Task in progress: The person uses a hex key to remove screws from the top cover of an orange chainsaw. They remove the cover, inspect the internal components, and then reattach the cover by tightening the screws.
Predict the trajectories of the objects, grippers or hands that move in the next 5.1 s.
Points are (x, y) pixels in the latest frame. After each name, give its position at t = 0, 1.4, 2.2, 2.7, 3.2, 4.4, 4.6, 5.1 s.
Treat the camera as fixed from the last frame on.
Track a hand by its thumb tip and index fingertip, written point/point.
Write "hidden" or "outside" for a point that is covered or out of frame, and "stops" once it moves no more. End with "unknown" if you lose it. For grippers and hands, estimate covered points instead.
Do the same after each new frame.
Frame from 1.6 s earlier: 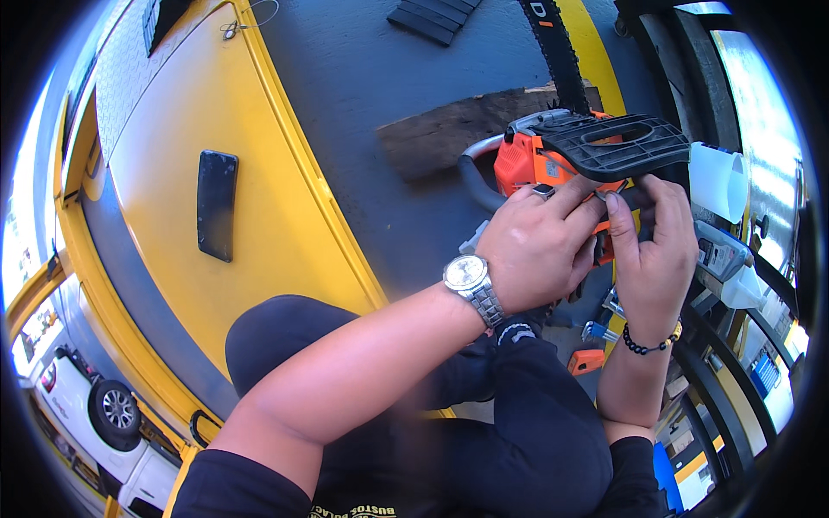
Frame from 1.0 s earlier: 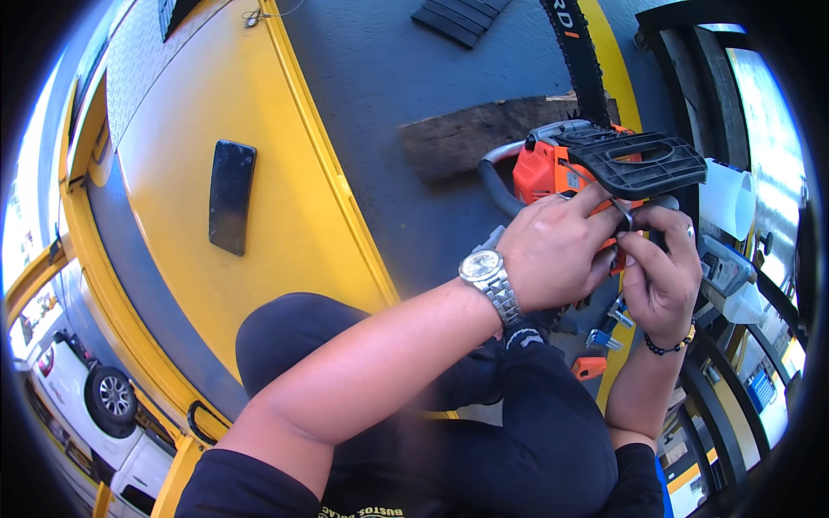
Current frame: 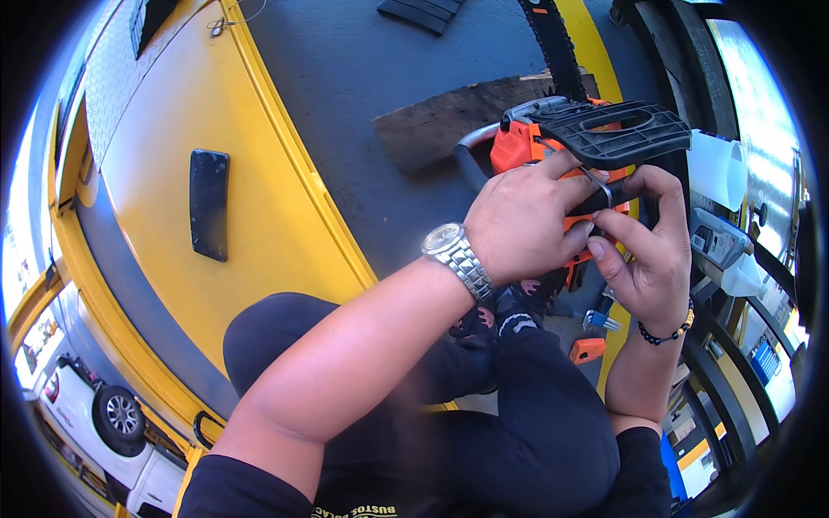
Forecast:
orange chainsaw: (560, 158) (607, 192) (618, 206) (619, 211) (614, 213) (616, 207) stops
silver L-shaped hex key: (591, 177) (645, 354) (451, 205) stops
left hand: (582, 232)/(593, 180) (578, 333)/(595, 326) (445, 234)/(422, 217) (549, 238)/(528, 256) (549, 238)/(528, 256) (555, 240)/(539, 262) stops
right hand: (593, 243)/(603, 208) (600, 254)/(600, 244) (582, 227)/(581, 239) (582, 226)/(582, 237) (581, 223)/(578, 233) (584, 260)/(584, 260) (581, 271)/(584, 268) (588, 260)/(590, 254)

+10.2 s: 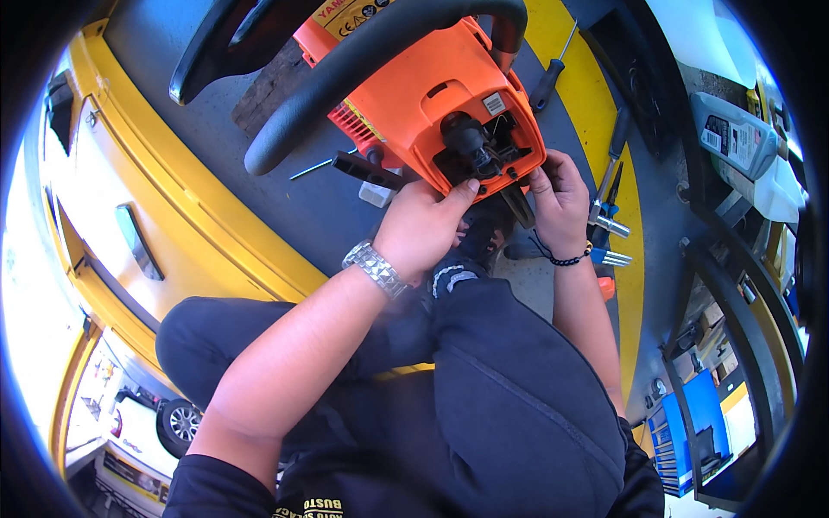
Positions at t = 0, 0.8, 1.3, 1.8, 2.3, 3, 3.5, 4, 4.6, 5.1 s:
orange chainsaw: (412, 75) (400, 84) stops
left hand: (475, 179)/(464, 209) (535, 230)/(498, 155) (534, 221)/(501, 153) (533, 227)/(495, 157) (539, 224)/(497, 161) (536, 234)/(490, 154) (523, 230)/(481, 162) (519, 218)/(500, 163) (531, 219)/(510, 177) (525, 221)/(497, 179)
right hand: (528, 166)/(529, 154) (528, 166)/(517, 156) (519, 173)/(517, 162) (510, 178)/(519, 165) (507, 184)/(513, 167) (496, 187)/(510, 168) (503, 185)/(518, 165) (503, 184)/(516, 165) (520, 188)/(523, 165) (512, 187)/(517, 165)

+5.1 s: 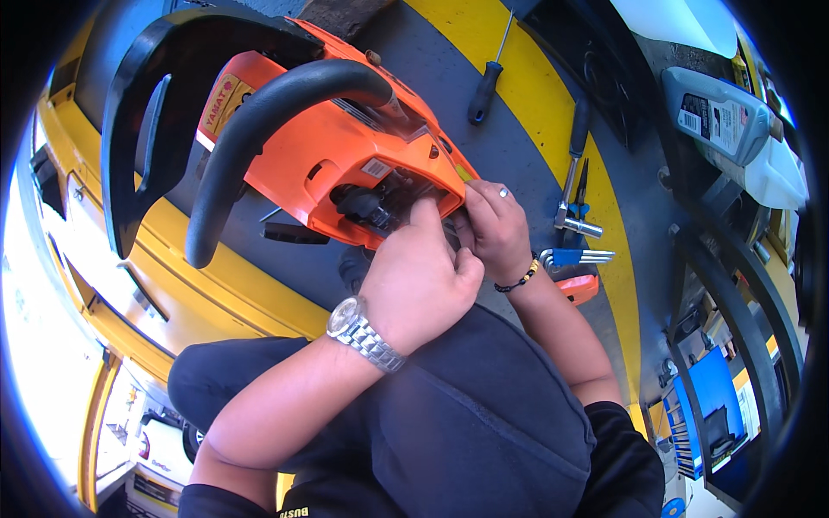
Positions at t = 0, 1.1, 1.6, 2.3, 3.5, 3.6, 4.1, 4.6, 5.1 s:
orange chainsaw: (321, 137) (329, 135) (326, 137) (326, 139) (335, 127) (337, 128) (344, 128) stops
left hand: (459, 251)/(431, 209) (456, 249)/(433, 209) (452, 249)/(432, 209) (458, 256)/(437, 210) (465, 257)/(441, 209) (467, 259)/(443, 209) (470, 264)/(445, 205) (463, 264)/(437, 196) (474, 250)/(450, 208)
right hand: (455, 210)/(455, 189) (458, 204)/(463, 183) (460, 203)/(463, 180) (465, 194)/(467, 171) (473, 193)/(459, 182) (473, 194)/(459, 182) (477, 193)/(459, 182) (486, 179)/(463, 176) (486, 189)/(469, 176)

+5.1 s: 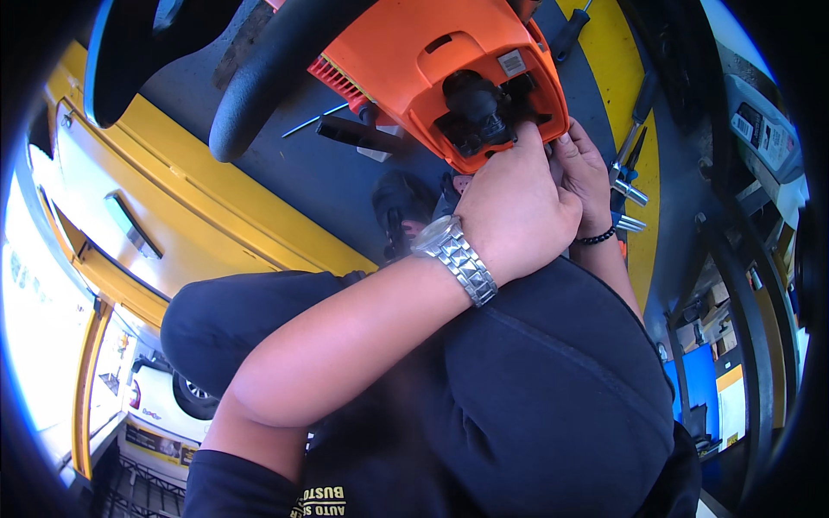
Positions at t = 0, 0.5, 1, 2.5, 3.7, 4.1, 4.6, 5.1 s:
orange chainsaw: (417, 32) (395, 35) (407, 33) (432, 33) (399, 38) stops
left hand: (553, 188)/(525, 139) (561, 194)/(526, 124) (578, 169)/(535, 127) (573, 217)/(525, 128) (420, 121)/(514, 80) (404, 142)/(497, 34) (406, 144)/(440, 29) (407, 145)/(438, 44)
right hand: (561, 129)/(540, 113) (554, 128)/(535, 115) (562, 127)/(536, 116) (558, 125)/(541, 113) (538, 126)/(526, 115) (533, 128)/(523, 116) (536, 129)/(524, 117) (539, 133)/(521, 123)

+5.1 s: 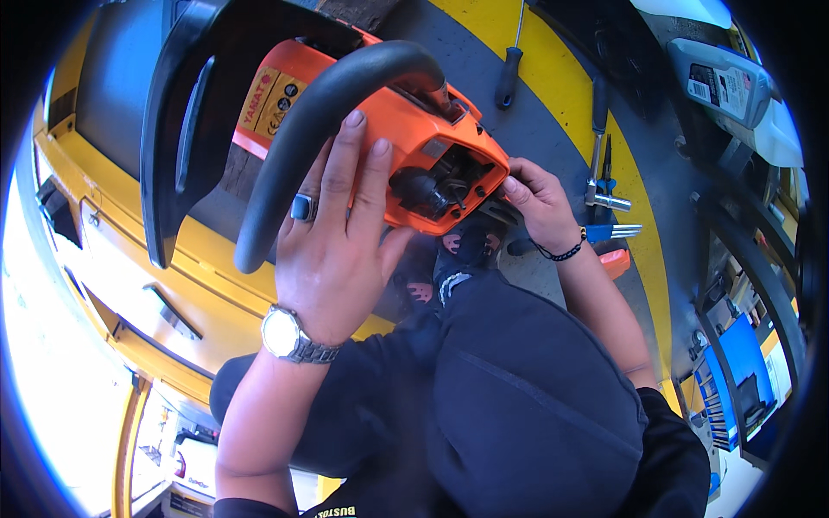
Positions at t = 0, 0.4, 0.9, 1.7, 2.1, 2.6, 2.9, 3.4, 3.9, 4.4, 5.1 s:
orange chainsaw: (365, 123) (368, 135) (365, 121) (384, 131) (379, 134) (370, 105) (380, 99) (404, 113) (417, 93) (434, 110) (368, 120)
left hand: (388, 227)/(383, 145) (258, 306)/(240, 282) (293, 130)/(283, 90) (280, 109)/(288, 86) (263, 102)/(273, 79) (289, 134)/(283, 100) (301, 143)/(289, 98) (325, 155)/(320, 105) (338, 162)/(301, 92) (350, 151)/(302, 73) (302, 144)/(284, 112)
right hand: (504, 182)/(488, 175) (494, 201)/(513, 154) (387, 190)/(350, 99) (435, 209)/(511, 122) (432, 199)/(506, 116) (456, 216)/(513, 140) (514, 169)/(516, 137) (527, 173)/(524, 152) (533, 194)/(531, 162) (545, 185)/(533, 151) (505, 168)/(504, 141)

